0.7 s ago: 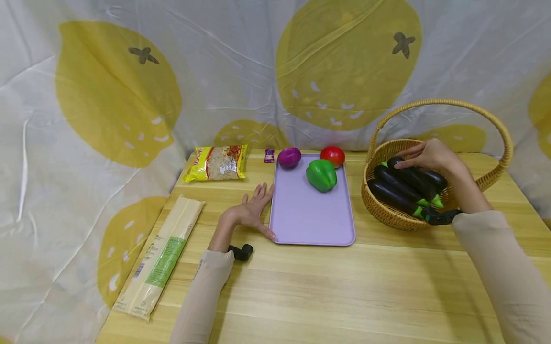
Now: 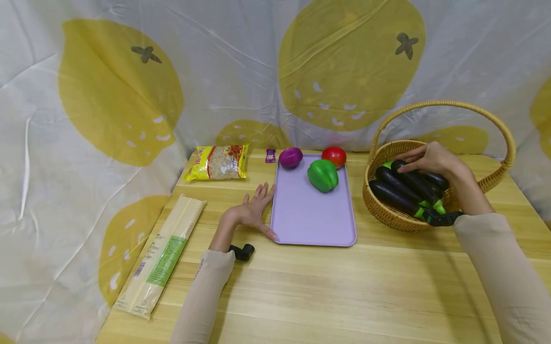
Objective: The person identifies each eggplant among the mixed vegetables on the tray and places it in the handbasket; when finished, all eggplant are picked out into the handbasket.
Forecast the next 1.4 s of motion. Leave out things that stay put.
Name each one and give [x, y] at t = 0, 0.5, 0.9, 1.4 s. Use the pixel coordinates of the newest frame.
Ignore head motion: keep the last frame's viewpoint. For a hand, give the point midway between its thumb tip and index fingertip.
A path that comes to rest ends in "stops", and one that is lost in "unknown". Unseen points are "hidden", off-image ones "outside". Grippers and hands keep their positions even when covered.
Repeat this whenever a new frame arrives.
left hand: [270, 210] [269, 210] [261, 181] [280, 155]
right hand: [392, 165] [394, 160] [381, 156] [330, 157]

